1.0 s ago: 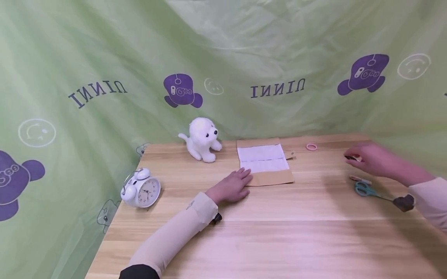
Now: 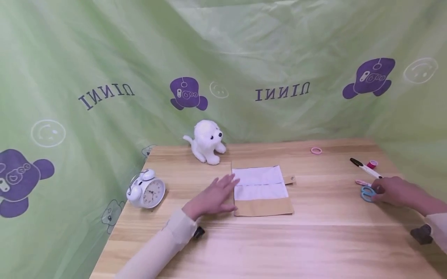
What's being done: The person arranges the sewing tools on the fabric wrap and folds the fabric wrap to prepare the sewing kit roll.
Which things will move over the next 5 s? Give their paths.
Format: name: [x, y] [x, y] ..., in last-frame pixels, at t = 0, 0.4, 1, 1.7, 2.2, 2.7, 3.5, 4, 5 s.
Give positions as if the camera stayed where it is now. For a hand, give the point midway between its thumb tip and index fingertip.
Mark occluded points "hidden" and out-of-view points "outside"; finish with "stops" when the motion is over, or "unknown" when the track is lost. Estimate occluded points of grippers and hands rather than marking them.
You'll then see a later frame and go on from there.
tan fabric wrap with white lining: [261, 186] [261, 186] [264, 208] stops
blue-handled scissors: [374, 196] [372, 198] [373, 199] [280, 142] [244, 180] [239, 183] [241, 202] stops
left hand: [240, 197] [242, 190] [242, 211] [237, 202] stops
right hand: [376, 198] [373, 196] [374, 198] [281, 138] [241, 172] [236, 177] [240, 192] [239, 192] [236, 190]

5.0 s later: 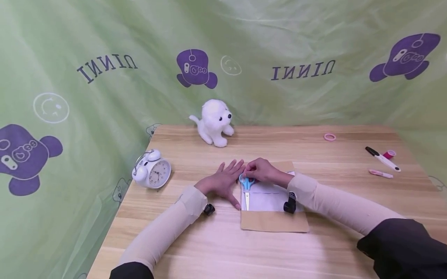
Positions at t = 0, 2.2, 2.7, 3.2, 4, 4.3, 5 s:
red thread spool: [389, 154] [390, 155] [392, 153] [337, 123] [262, 183] stops
right hand: [244, 177] [397, 150] [397, 150] [325, 130] [260, 184] stops

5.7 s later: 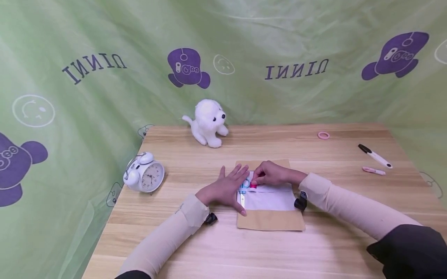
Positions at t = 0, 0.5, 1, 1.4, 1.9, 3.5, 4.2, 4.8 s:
white thread snips with black cap: [375, 156] [375, 156] [375, 156] [375, 156] [375, 156] hidden [262, 168] [260, 171]

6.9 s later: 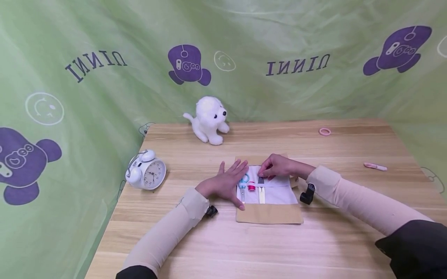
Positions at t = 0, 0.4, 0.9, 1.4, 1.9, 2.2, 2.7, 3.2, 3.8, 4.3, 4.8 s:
small pink seam ripper: [375, 166] [375, 166] [375, 166] [374, 167] [365, 156] [334, 141] [281, 168] [269, 175] [269, 178] [270, 177] [270, 181]
right hand: [260, 177] [267, 167] [356, 135] [373, 170] [363, 153] [334, 141] [280, 163] [268, 172] [270, 175] stops

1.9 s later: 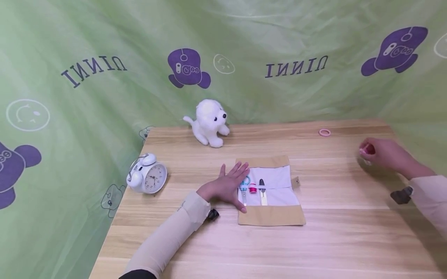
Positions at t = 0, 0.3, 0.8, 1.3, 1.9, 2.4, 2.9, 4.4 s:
small pink seam ripper: [365, 156] [334, 141] [282, 170] [270, 176] [270, 180] [271, 179] [270, 184] [283, 173]
right hand: [363, 153] [334, 141] [281, 165] [269, 174] [271, 176] [272, 176] [271, 179] [299, 218]

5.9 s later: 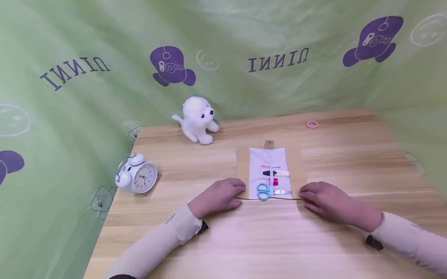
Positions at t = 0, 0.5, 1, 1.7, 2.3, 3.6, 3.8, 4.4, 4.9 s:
tan fabric wrap with white lining: [271, 174] [271, 173] [271, 169] [268, 166] [267, 162] [264, 164] stops
left hand: [243, 196] [242, 194] [242, 180] [241, 171] [240, 164] [242, 173] [242, 177] [243, 173] [241, 167]
right hand: [301, 200] [306, 194] [305, 180] [296, 169] [293, 166] [294, 171] [295, 174] [296, 173] [296, 170]

